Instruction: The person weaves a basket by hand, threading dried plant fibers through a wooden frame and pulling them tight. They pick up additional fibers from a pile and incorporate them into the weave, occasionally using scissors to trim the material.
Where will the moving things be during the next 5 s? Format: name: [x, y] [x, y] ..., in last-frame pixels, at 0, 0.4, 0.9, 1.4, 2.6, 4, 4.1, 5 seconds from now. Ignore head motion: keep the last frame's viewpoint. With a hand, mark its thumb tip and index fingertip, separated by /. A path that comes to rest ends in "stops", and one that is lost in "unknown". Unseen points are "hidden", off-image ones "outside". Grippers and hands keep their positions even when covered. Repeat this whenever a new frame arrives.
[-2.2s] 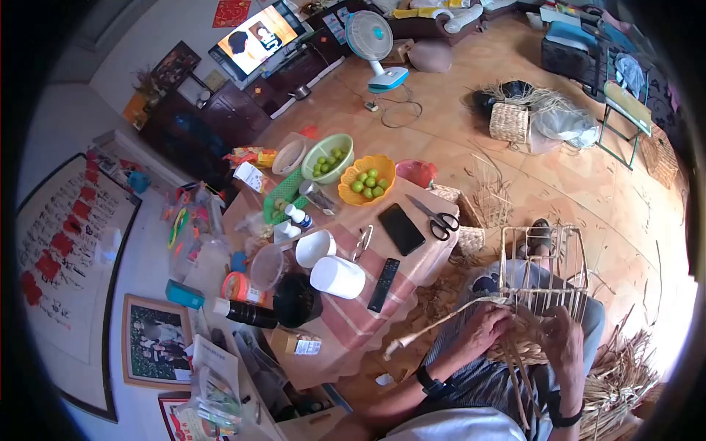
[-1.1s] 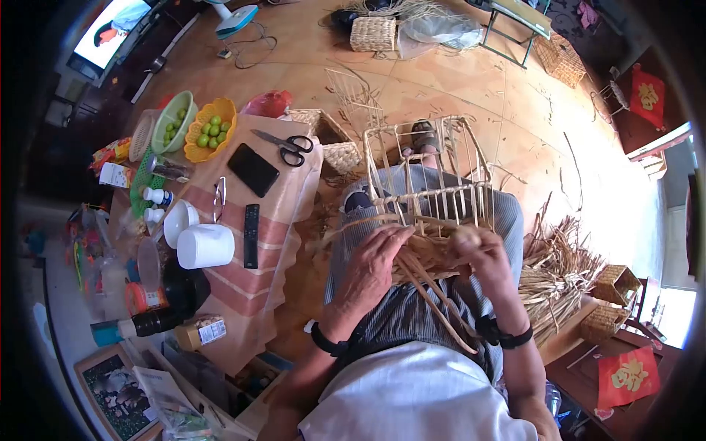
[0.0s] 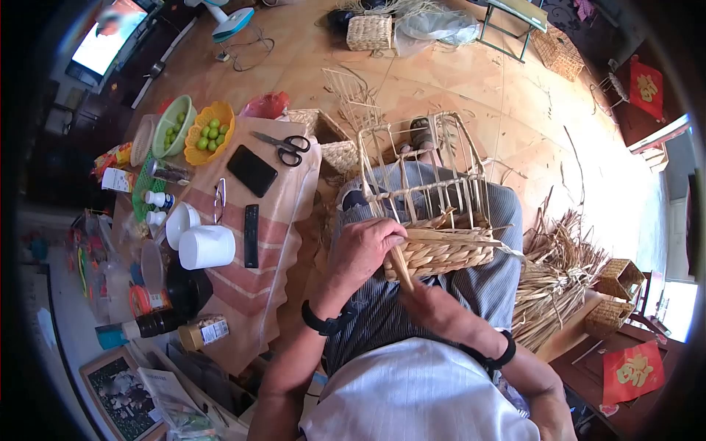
partly woven basket frame: [426, 198] [423, 198] [426, 197] [420, 192] [445, 183] [434, 188] stops
left hand: [401, 238]/[400, 234] [399, 254]/[405, 238] [403, 241]/[399, 234] [414, 254]/[408, 222] [416, 227]/[423, 214] [422, 225]/[416, 218] [424, 225]/[417, 219] [421, 215]/[413, 218]
right hand: [400, 301]/[403, 291] [427, 248]/[414, 267] [421, 252]/[422, 237] [413, 199]/[412, 200] [434, 208]/[438, 192] [482, 209]/[473, 211] [477, 230]/[471, 227] [450, 218]/[459, 210]

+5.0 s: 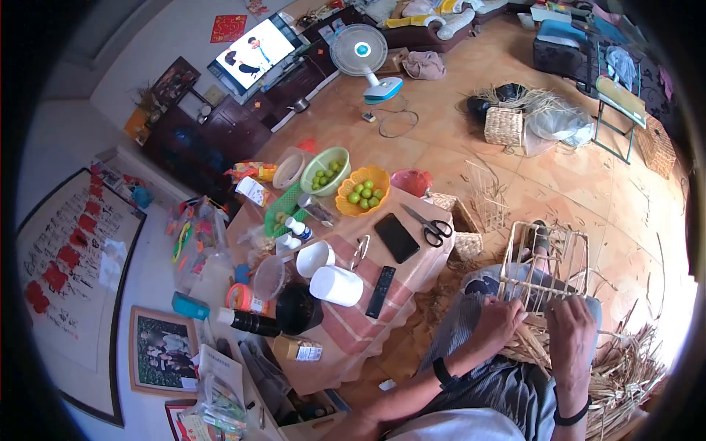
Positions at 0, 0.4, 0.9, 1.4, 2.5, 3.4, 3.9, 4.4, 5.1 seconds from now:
left hand: [525, 311]/[518, 313] [520, 314]/[520, 312] [517, 321]/[519, 317] [511, 324]/[522, 311] [497, 352]/[519, 319] [496, 313]/[493, 308] [509, 318]/[512, 306] [512, 321]/[521, 316] [504, 319]/[515, 311]
right hand: [547, 315]/[555, 310] [529, 324]/[535, 319] [528, 331]/[530, 328] [524, 335]/[523, 327] [538, 341]/[533, 320] [534, 347]/[531, 325] [552, 346]/[546, 328] [593, 366]/[594, 362] [621, 363]/[624, 361]

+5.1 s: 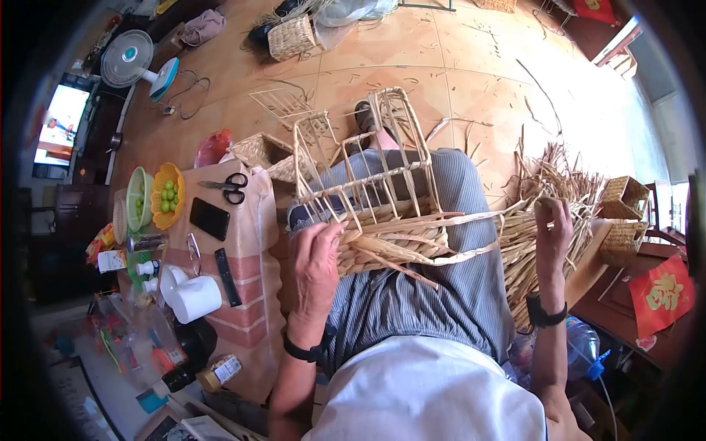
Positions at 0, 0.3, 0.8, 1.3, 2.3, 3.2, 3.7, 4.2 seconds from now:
left hand: [332, 240]/[337, 226] [341, 242]/[353, 217] [338, 237]/[351, 214] [340, 243]/[356, 226] [347, 242]/[358, 234] [363, 246]/[359, 232] [366, 242]/[363, 225] [360, 240]/[353, 212]
right hand: [538, 205]/[541, 201] [389, 288]/[398, 261] [401, 265]/[400, 235] [392, 270]/[386, 256] [388, 276]/[395, 266] [391, 250]/[383, 229] [369, 272]/[363, 260] [369, 204]/[376, 204]

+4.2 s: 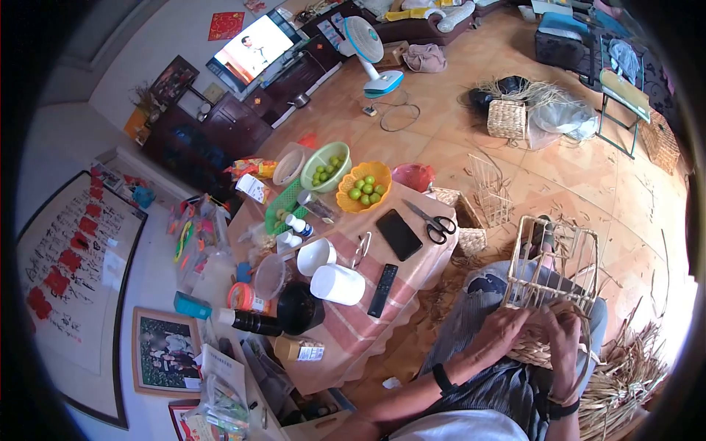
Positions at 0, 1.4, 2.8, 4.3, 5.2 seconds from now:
left hand: [521, 330]/[532, 308] [534, 337]/[534, 327] [528, 324]/[529, 320] [492, 303]/[511, 291] [533, 326]/[545, 320]
right hand: [547, 309]/[549, 311] [540, 321]/[543, 307] [539, 341]/[547, 338] [602, 332]/[584, 334] [563, 372]/[568, 363]

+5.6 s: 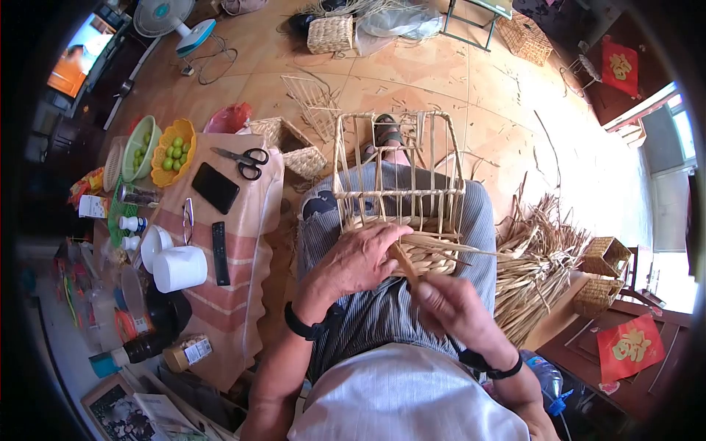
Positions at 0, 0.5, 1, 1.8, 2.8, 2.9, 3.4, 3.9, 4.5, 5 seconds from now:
partly woven basket frame: [398, 195] [397, 195] [399, 194] [401, 188] [400, 193] [403, 193] [406, 192] [412, 191] [416, 191] [429, 197]
left hand: [401, 255]/[409, 228] [401, 235]/[398, 223] [414, 253]/[410, 225] [407, 261]/[413, 240] [399, 271]/[414, 224] [400, 269]/[413, 228] [396, 235]/[400, 226] [391, 228]/[393, 220] [397, 232]/[400, 222] [391, 227]/[400, 219]
right hand: [418, 290]/[419, 304] [453, 238]/[446, 230] [431, 202]/[429, 195] [425, 225]/[418, 210] [445, 237]/[446, 240] [479, 223]/[468, 231] [501, 303]/[486, 329] [499, 292]/[501, 290] [449, 333]/[447, 332] [554, 254]/[554, 240]

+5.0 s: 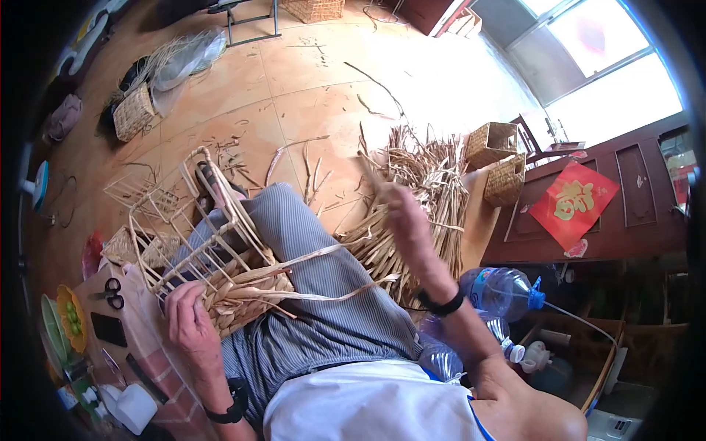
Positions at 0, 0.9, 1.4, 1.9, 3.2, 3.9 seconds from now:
partly woven basket frame: [210, 248] [199, 248] [192, 260] [192, 259] [194, 253] [196, 259]
dried plant fiber strand: [375, 182] [256, 260] [232, 269] [232, 273] [266, 271] [259, 274]
left hand: [195, 298]/[196, 286] [228, 282]/[223, 272] [217, 285]/[213, 267] [215, 285]/[212, 272] [230, 282]/[223, 278] [227, 287]/[230, 275]
right hand: [394, 198]/[386, 183] [272, 269]/[260, 249] [244, 277]/[240, 265] [243, 275]/[237, 266] [293, 263]/[290, 254] [277, 315]/[282, 304]

